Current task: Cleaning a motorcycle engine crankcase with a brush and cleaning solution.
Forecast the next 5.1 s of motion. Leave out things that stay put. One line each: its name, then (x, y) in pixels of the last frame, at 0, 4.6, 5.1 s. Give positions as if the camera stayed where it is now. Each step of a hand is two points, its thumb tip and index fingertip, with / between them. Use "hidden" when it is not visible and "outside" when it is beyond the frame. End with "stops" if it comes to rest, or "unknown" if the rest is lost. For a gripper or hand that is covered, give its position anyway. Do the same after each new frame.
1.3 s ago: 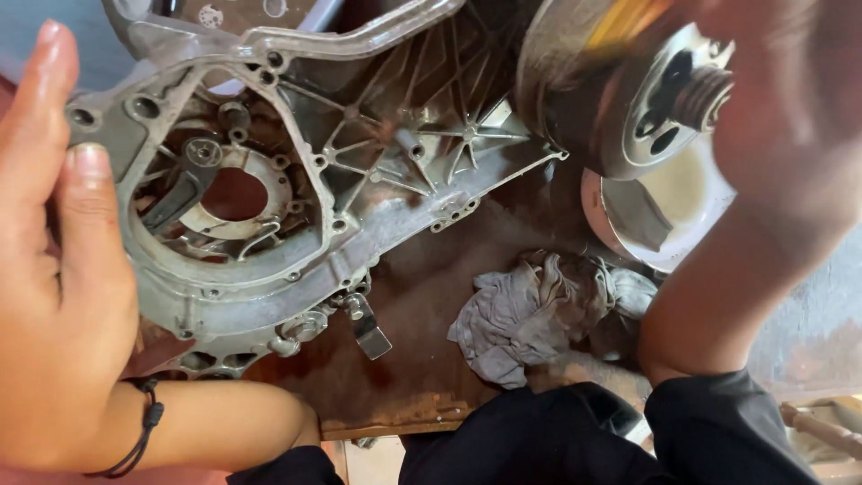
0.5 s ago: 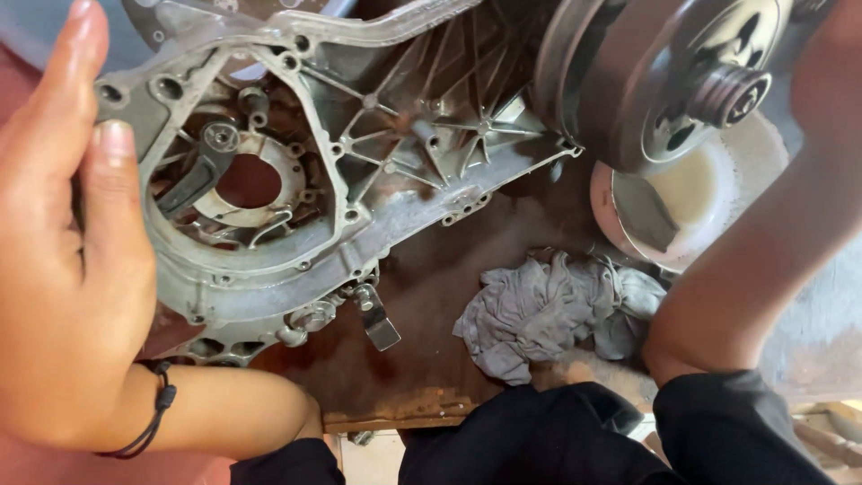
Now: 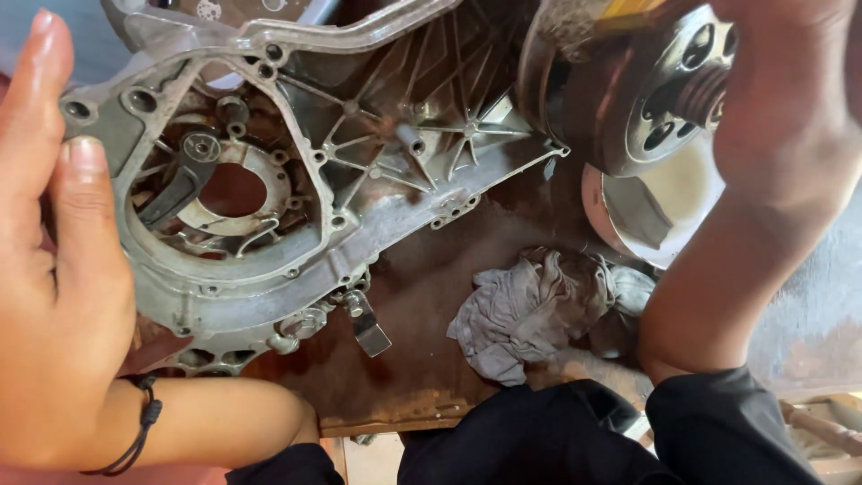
left hand: (81, 165)/(53, 69) (73, 157)/(52, 64) (64, 154)/(34, 59)

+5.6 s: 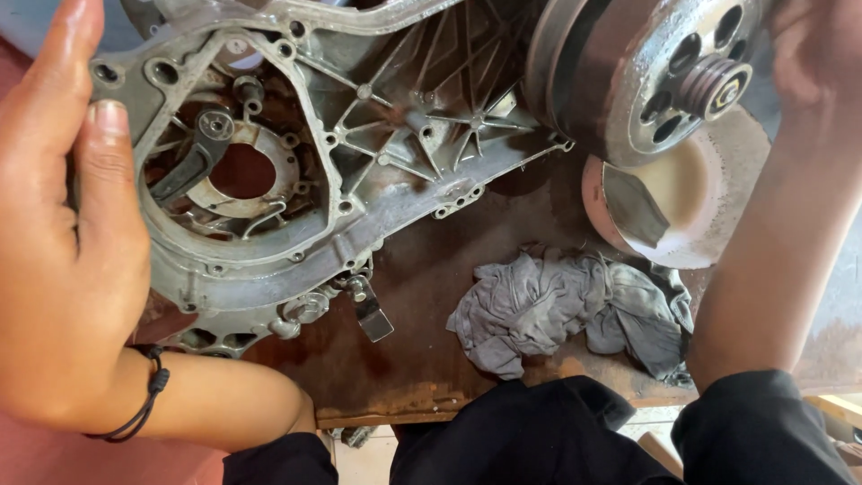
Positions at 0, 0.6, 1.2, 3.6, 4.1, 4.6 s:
yellow paintbrush with red-tipped wooden handle: hidden (757, 89) (744, 136) (613, 197) (580, 210) (555, 202)
left hand: (106, 120)/(89, 33) (264, 309)/(103, 117) (149, 116)/(146, 81) unknown
right hand: outside (782, 74)/(755, 84) (839, 157)/(819, 161) (596, 237)/(588, 239) (559, 250)/(557, 260) (551, 247)/(540, 251)

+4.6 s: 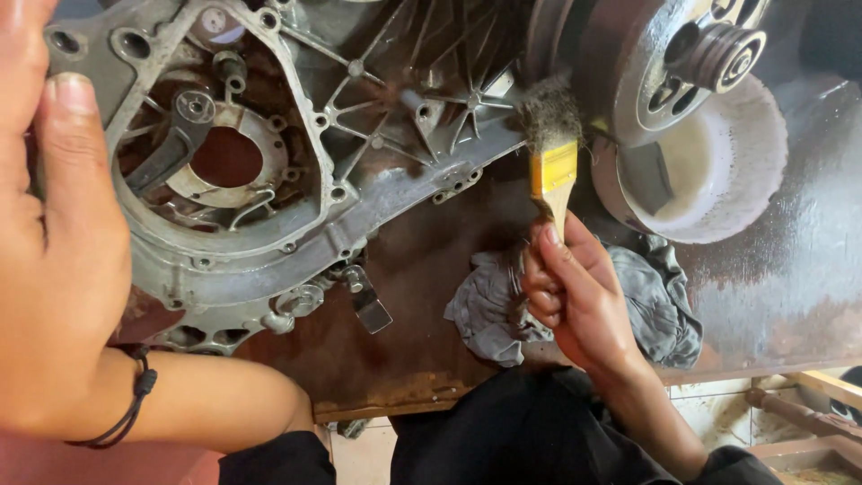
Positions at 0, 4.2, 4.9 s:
yellow paintbrush with red-tipped wooden handle: (554, 186) (634, 200) (547, 154)
left hand: (165, 221)/(81, 101) (86, 108)/(78, 22) (178, 213)/(94, 123)
right hand: (548, 233)/(537, 238) (611, 233)/(596, 255) (576, 208)/(584, 169)

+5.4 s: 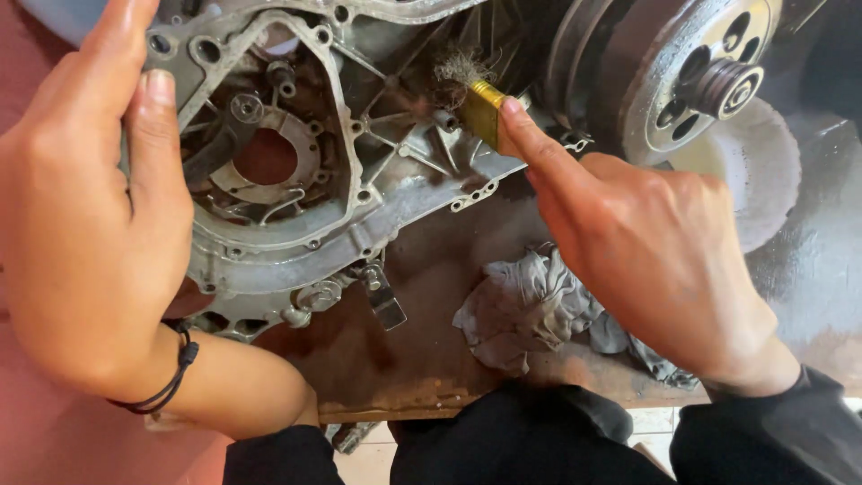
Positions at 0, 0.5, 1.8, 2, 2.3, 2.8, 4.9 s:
yellow paintbrush with red-tipped wooden handle: (496, 121) (501, 139) (514, 139) (506, 166) (499, 181) (556, 168) (508, 152)
left hand: (129, 124)/(129, 37) (135, 97)/(129, 5) (141, 91)/outside (137, 97)/(124, 11) (141, 113)/(127, 12) (276, 236)/(164, 78) (161, 107)/(151, 9)
right hand: (548, 182)/(519, 96) (554, 190)/(529, 126) (565, 200)/(536, 145) (567, 226)/(530, 165) (546, 267)/(511, 189) (620, 249)/(586, 188) (456, 236)/(496, 237)

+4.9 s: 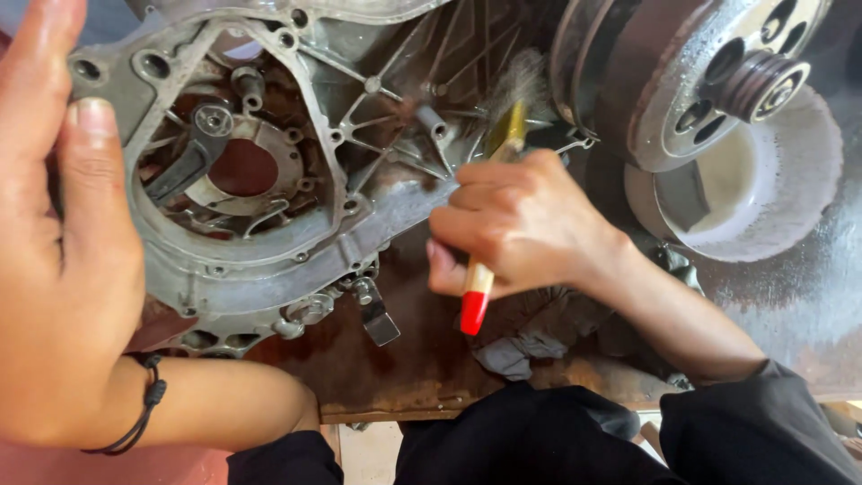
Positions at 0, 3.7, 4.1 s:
left hand: (95, 120)/(69, 4) (155, 188)/(127, 120) (67, 117)/(61, 22)

